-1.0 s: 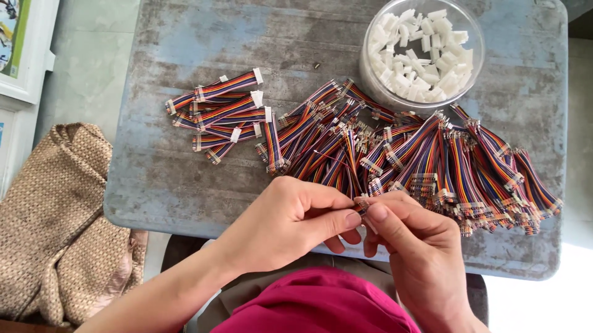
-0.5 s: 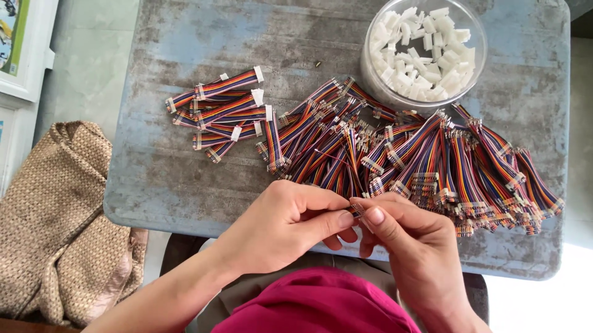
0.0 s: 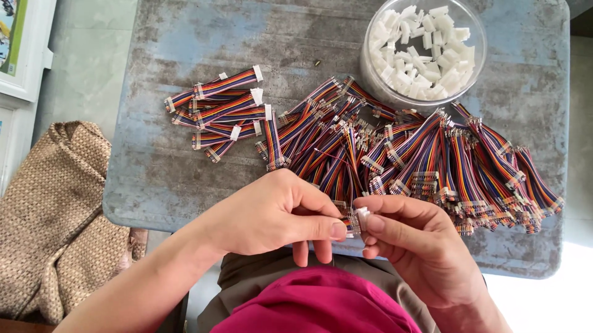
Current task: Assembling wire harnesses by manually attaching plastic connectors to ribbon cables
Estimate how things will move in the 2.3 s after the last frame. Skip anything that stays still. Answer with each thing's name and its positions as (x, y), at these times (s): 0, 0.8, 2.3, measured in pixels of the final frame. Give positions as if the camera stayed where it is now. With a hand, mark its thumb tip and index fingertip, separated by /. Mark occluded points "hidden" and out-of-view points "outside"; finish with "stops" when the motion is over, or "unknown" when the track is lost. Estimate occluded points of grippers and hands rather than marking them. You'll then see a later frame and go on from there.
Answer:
multicolored ribbon cable: (347, 224) (350, 223) (339, 207)
small white plastic connector: (362, 218) (360, 223) (350, 196)
left hand: (343, 233)/(342, 246) (344, 232)/(338, 247) (336, 203)/(313, 223)
right hand: (373, 227)/(360, 203) (372, 232)/(359, 211) (349, 205)/(347, 195)

